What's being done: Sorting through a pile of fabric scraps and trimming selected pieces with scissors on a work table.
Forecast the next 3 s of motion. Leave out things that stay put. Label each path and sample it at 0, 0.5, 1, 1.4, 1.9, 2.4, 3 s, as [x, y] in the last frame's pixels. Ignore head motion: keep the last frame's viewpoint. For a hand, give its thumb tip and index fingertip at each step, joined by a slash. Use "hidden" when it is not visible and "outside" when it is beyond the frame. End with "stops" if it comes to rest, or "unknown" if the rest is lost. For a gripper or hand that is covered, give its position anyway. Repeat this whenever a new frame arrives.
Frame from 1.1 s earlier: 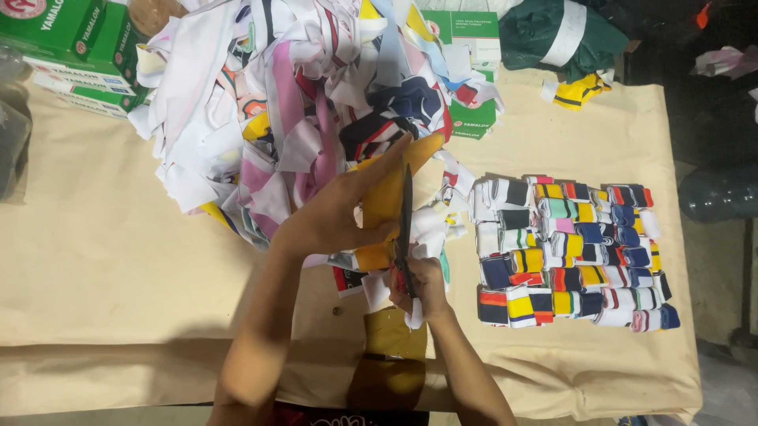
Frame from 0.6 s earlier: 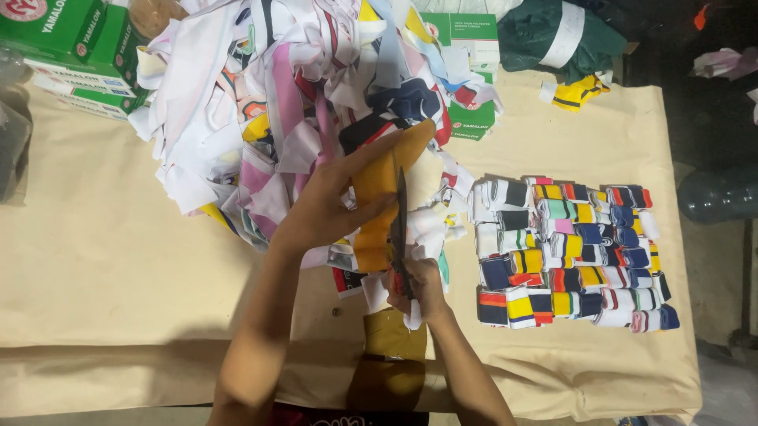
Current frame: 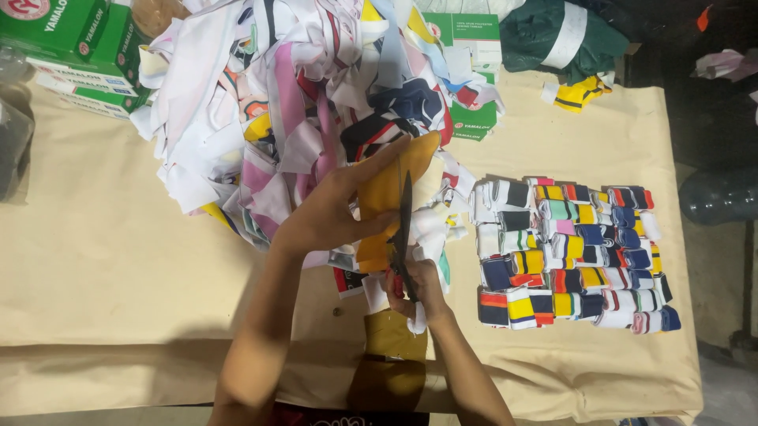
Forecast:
left hand: [395, 217]/[412, 134] [395, 223]/[409, 134] [393, 226]/[407, 134] [398, 224]/[414, 135] [389, 228]/[407, 138] [392, 230]/[411, 136] [394, 193]/[393, 131]

